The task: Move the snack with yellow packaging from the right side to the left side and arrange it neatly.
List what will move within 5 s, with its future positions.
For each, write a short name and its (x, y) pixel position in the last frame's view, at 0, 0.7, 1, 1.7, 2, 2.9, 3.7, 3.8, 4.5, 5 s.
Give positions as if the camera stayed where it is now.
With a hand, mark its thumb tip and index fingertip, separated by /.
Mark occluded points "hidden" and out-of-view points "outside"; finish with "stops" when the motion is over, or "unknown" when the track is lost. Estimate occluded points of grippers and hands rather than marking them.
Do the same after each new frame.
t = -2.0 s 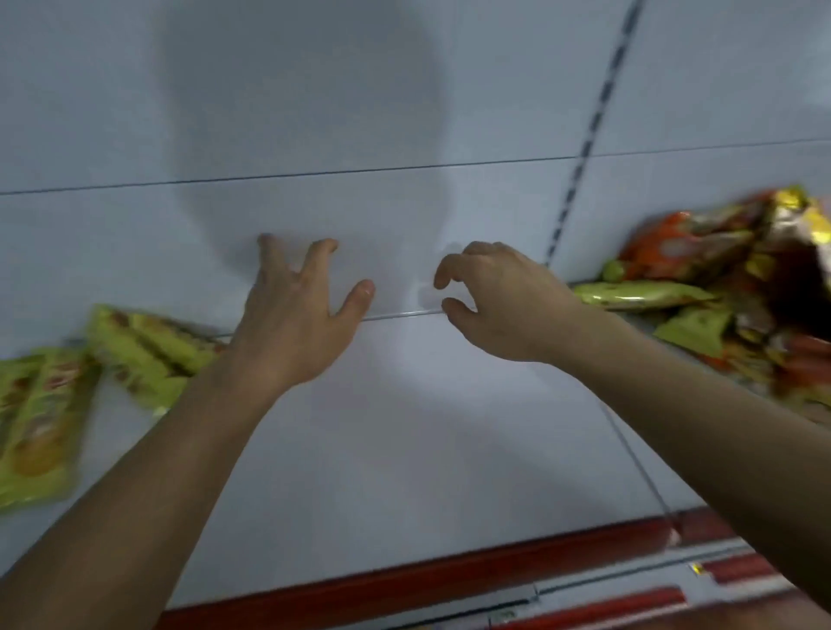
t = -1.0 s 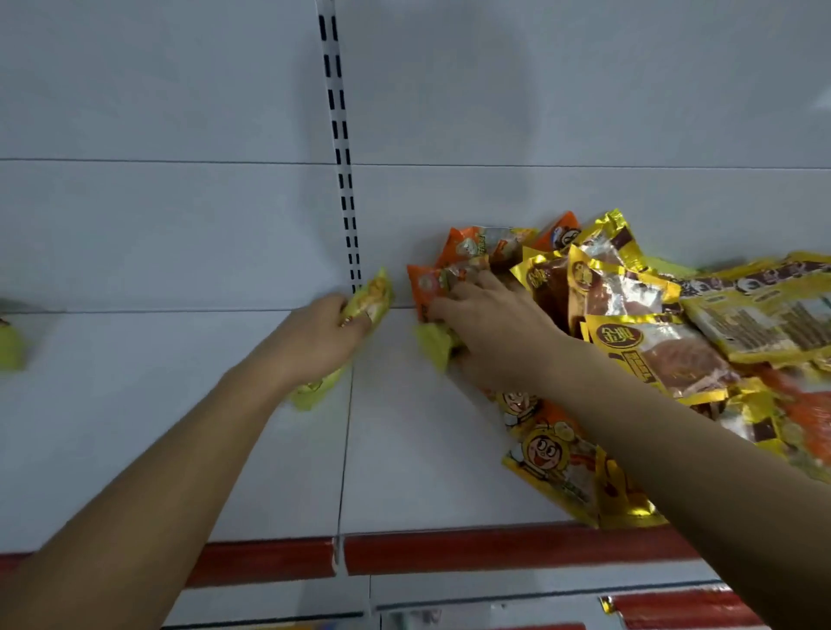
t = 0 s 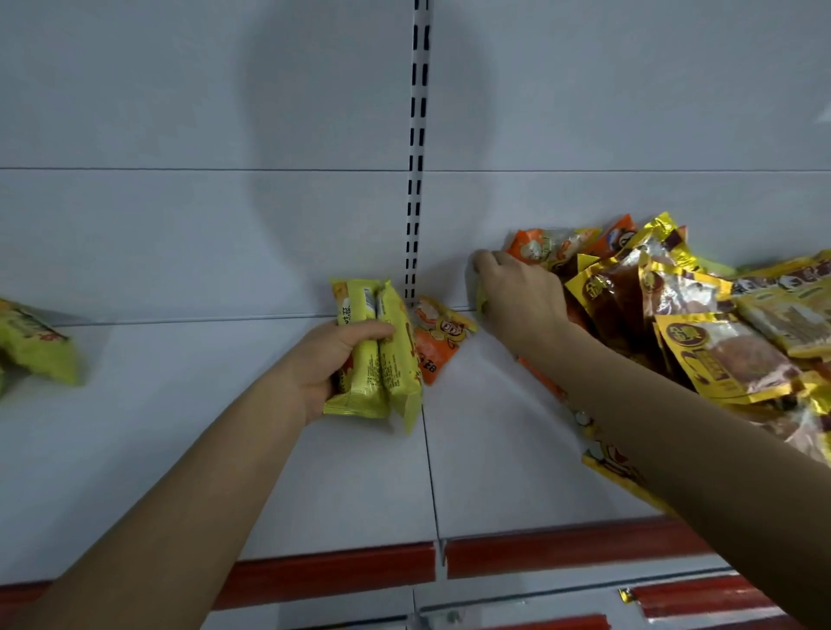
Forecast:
yellow-green snack bar: (357, 351) (17, 351) outside outside outside outside hidden hidden hidden hidden
yellow-green snack bar: (400, 353) (143, 337) outside outside outside outside hidden hidden hidden hidden
yellow-green snack bar: (482, 299) (173, 298) outside outside outside outside hidden hidden hidden hidden
left hand: (394, 335)/(402, 334) (127, 328)/(113, 307) outside outside outside outside (261, 316)/(268, 290) (338, 335)/(342, 304) (622, 346)/(618, 330) (744, 430)/(729, 401)
right hand: (498, 292)/(485, 263) (190, 211)/(180, 193) outside outside outside outside (344, 354)/(345, 317) (411, 373)/(412, 338) (769, 391)/(757, 360) (775, 420)/(761, 399)

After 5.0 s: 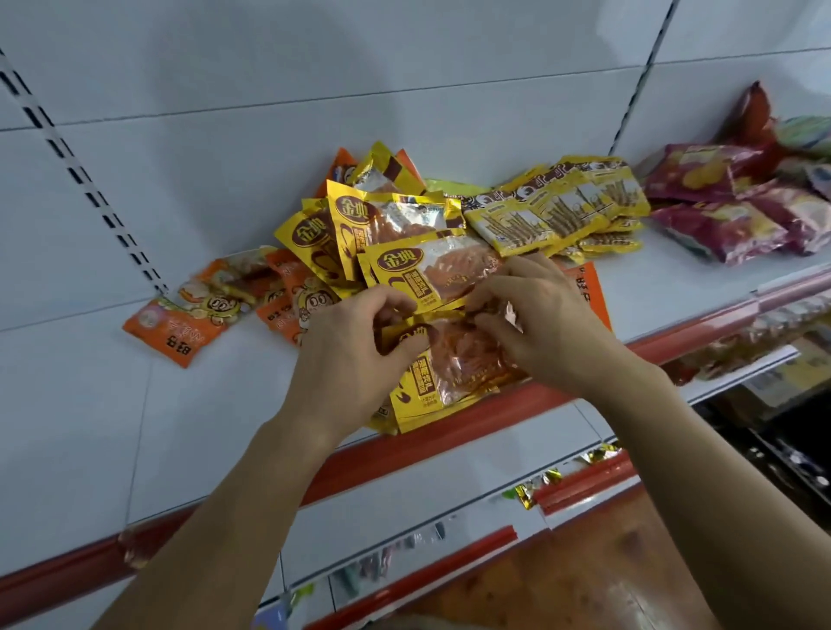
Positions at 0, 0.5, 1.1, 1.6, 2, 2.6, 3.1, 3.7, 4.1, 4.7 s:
stack of yellow meat snack packets: (435, 275) (445, 265) (419, 225) (305, 202) (49, 344) (23, 343) outside stops
bunch of yellow meat snack packets: (393, 218) (393, 218) (393, 218) (393, 218) (393, 218) (393, 218) (371, 236) (381, 241) (366, 233) (327, 207)
yellow meat snack packet: (316, 240) (316, 240) (316, 240) (316, 240) (316, 240) (316, 240) (316, 240) (316, 240) (316, 240) (402, 232)
left hand: (429, 335)/(417, 311) (357, 266)/(357, 286) (380, 225)/(348, 171) (228, 229)/(183, 173) outside outside (225, 273)/(234, 257) (366, 243)/(338, 242) (349, 228)/(304, 183) (306, 212)/(286, 187)
right hand: (477, 319)/(467, 302) (482, 221)/(480, 232) (490, 178)/(481, 167) (343, 171)/(367, 133) (67, 313)/(56, 273) (22, 314)/(36, 265) (350, 268)/(347, 224) (408, 264)/(381, 232) (416, 260)/(386, 219) (421, 247)/(403, 210)

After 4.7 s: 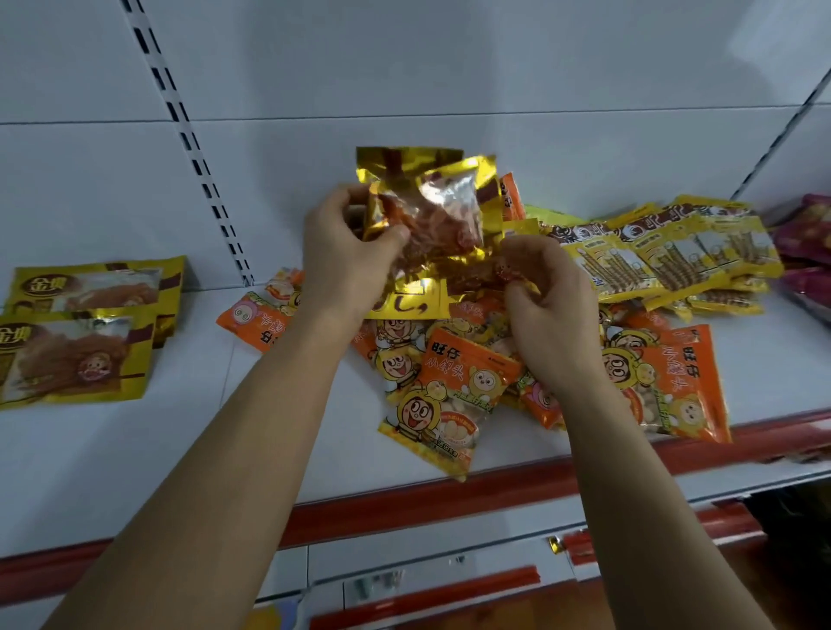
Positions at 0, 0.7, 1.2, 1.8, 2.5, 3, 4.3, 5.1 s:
bunch of yellow meat snack packets: (426, 227) (223, 231) (32, 393) outside outside stops
yellow meat snack packet: (500, 264) (404, 193) (90, 331) (90, 383) stops
pair of yellow-green snack bars: hidden hidden (521, 268) (521, 268) (521, 268) (521, 268) (529, 271) (524, 225)
yellow-green snack bar: (552, 217) (552, 217) (552, 217) (552, 217) (552, 217) (552, 217) (547, 197) (640, 125)
left hand: (405, 230)/(390, 203) (198, 251)/(142, 208) outside outside (373, 385)/(361, 292) (556, 289)/(526, 230) (552, 303)/(516, 241) (535, 256)/(519, 182)
right hand: (517, 282)/(505, 241) (411, 182)/(447, 160) (50, 327)/(93, 286) (73, 401)/(124, 341) (454, 384)/(503, 312) (655, 307)/(664, 254) (563, 213)/(552, 179) (645, 130)/(661, 104)

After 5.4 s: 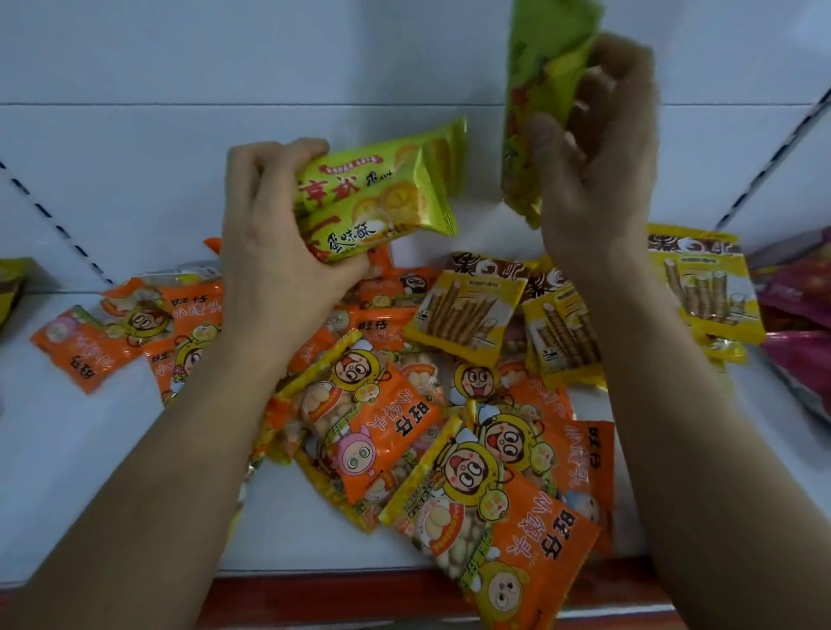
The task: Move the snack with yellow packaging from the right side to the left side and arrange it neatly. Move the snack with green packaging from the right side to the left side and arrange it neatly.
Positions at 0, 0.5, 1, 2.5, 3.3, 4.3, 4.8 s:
pair of yellow-green snack bars: (377, 195) (239, 141) outside outside outside hidden hidden
yellow-green snack bar: (543, 107) (376, 51) outside outside outside stops
orange cartoon snack packet: (493, 522) (493, 522) hidden hidden hidden (483, 481) (494, 373)
orange cartoon snack packet: (364, 416) (364, 416) hidden hidden hidden (321, 430) (389, 379)
left hand: (367, 247)/(320, 153) (202, 204)/(156, 63) outside outside outside (294, 420)/(318, 326) (385, 373)/(393, 318)
right hand: (544, 125)/(575, 79) (393, 99)/(393, 24) outside outside outside (396, 445)/(456, 394) (466, 388)/(498, 301)

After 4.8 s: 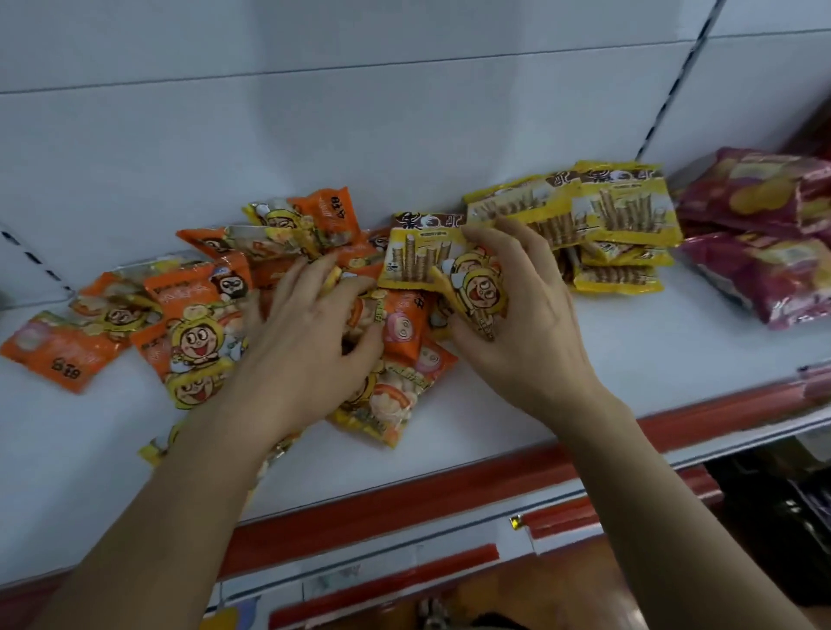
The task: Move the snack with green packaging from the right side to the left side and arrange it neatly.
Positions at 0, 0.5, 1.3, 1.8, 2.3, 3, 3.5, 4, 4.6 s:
small orange snack packet: (71, 343) (71, 343) (71, 343) (118, 330) (95, 327) hidden hidden hidden hidden
orange cartoon snack packet: (478, 291) (507, 295) (502, 332) (465, 361) (465, 361) (465, 361) hidden hidden hidden
orange cartoon snack packet: (383, 322) (398, 314) (363, 309) (337, 313) (279, 324) (317, 312) (348, 303) (348, 303) hidden
left hand: (379, 316)/(375, 271) (418, 291)/(414, 266) (372, 312)/(361, 255) (113, 321)/(110, 288) (93, 328)/(49, 291) (442, 300)/(442, 217) (641, 252)/(631, 184) (670, 237)/(656, 181) outside
right hand: (453, 317)/(469, 235) (488, 319)/(491, 295) (467, 339)/(485, 282) (347, 317)/(355, 281) (237, 339)/(240, 297) (549, 312)/(559, 275) (774, 327)/(768, 273) (771, 285)/(746, 244) outside

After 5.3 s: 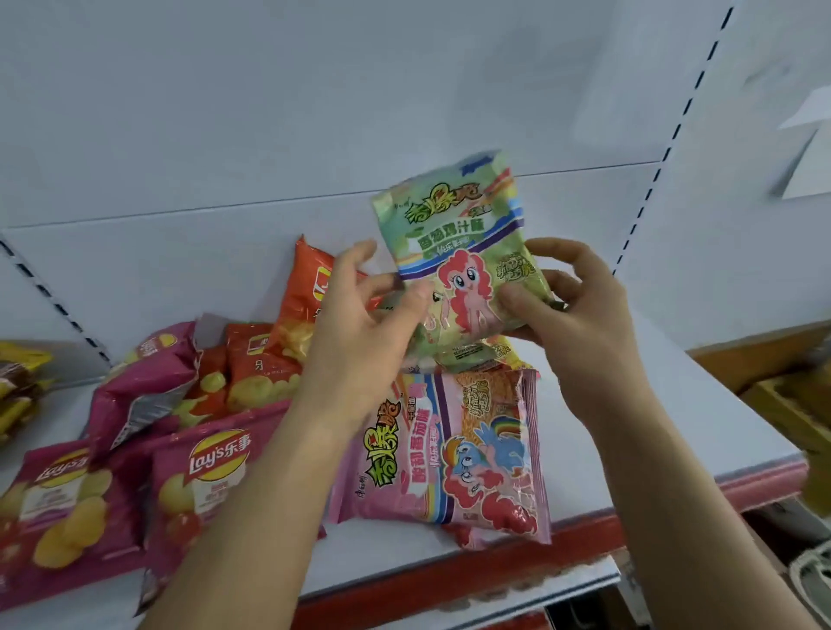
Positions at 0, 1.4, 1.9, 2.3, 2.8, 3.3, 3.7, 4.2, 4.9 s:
green pony snack bag: (461, 257) (700, 279) (633, 326) (635, 328) (654, 335) (654, 335) (654, 335) (654, 335) hidden
green pony snack bag: (418, 332) (418, 332) (418, 332) (418, 332) (418, 332) (417, 330) (480, 262) (587, 279) (660, 330)
pink pony snack bag: (441, 451) (441, 451) (441, 451) (441, 451) (441, 451) (379, 445) (375, 444) (324, 439) (324, 439)
left hand: (426, 285)/(392, 246) (641, 326)/(633, 320) (606, 345)/(585, 338) (603, 347)/(576, 334) (463, 322)/(433, 305) (377, 332)/(374, 325) (379, 315)/(376, 307) (516, 306)/(523, 296) (637, 387)/(639, 403)
right hand: (504, 288)/(524, 255) (685, 196)/(714, 211) (612, 280)/(625, 269) (602, 281)/(626, 273) (502, 269)/(504, 278) (414, 305)/(437, 277) (515, 232)/(540, 207) (643, 228)/(649, 244) (672, 238)/(674, 253)

